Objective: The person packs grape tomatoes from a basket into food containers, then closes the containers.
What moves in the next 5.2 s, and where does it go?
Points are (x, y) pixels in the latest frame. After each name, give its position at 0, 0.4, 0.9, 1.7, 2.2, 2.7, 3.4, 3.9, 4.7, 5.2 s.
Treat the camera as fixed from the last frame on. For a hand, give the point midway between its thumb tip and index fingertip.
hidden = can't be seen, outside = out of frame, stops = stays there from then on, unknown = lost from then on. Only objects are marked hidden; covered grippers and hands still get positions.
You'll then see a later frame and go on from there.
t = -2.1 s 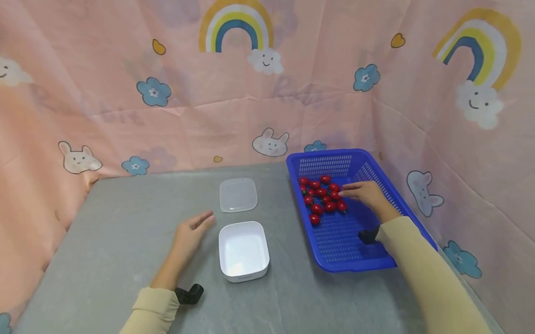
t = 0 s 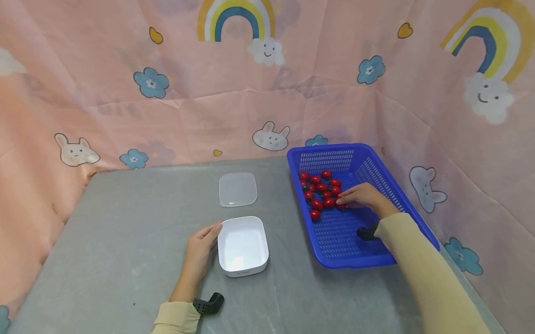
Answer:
red grape tomato: (341, 203) (342, 203) (340, 197) (331, 186) (318, 179) (305, 177) (283, 185) (269, 193) (250, 209) (239, 220)
right hand: (344, 199) (345, 198) (344, 190) (335, 180) (325, 174) (313, 173) (291, 180) (277, 187) (259, 203) (247, 215)

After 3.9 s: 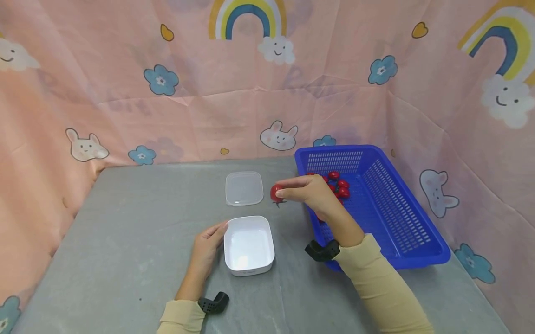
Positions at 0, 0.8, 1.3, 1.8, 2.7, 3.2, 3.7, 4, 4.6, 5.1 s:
red grape tomato: (277, 193) (258, 209) (247, 219) (238, 232) (233, 236) stops
right hand: (285, 187) (267, 203) (254, 214) (243, 228) (239, 234) (239, 235) (239, 237) (239, 237) (238, 236) (240, 228)

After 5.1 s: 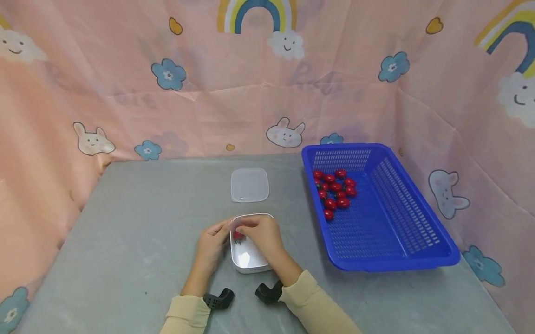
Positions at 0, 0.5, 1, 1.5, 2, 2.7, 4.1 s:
right hand: (246, 225) (252, 217) (277, 190) (326, 157) (347, 153) (358, 165) (356, 179)

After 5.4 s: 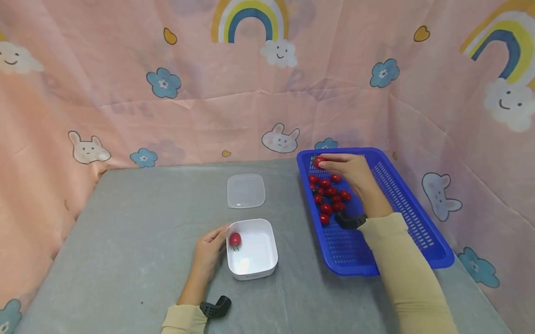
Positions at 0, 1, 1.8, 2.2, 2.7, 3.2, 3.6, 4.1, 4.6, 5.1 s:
red grape tomato: (319, 162) (291, 179) (274, 201) (270, 210) (262, 220) (249, 230) (245, 231) (246, 232) (246, 234) (248, 238)
right hand: (327, 159) (300, 176) (282, 197) (277, 208) (269, 217) (255, 227) (251, 228) stops

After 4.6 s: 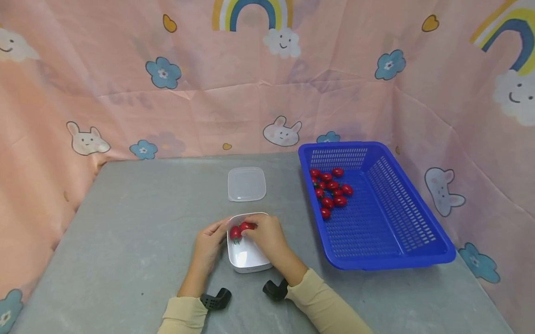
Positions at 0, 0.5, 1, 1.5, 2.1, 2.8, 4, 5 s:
red grape tomato: (347, 190) (347, 190) (347, 190) (347, 190) (347, 190) (347, 190) (347, 190) (344, 178)
right hand: (252, 226) (252, 226) (259, 209) (288, 182) (320, 167) (347, 167) (351, 183) (350, 176)

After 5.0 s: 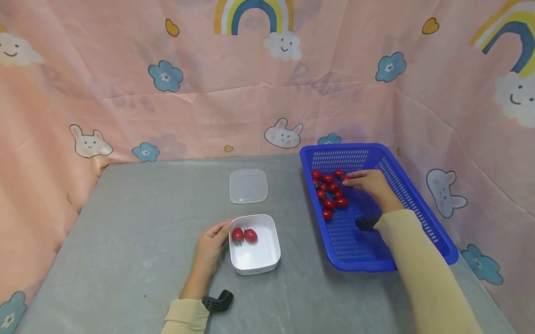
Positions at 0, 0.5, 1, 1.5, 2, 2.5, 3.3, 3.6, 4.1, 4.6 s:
red grape tomato: (345, 180) (333, 171) (312, 174) (286, 187) (271, 195) (264, 203) (252, 221) (248, 226) (247, 231) (248, 235)
right hand: (351, 178) (339, 168) (317, 171) (292, 184) (278, 192) (270, 200) (256, 219) (253, 224) (251, 230) (251, 237)

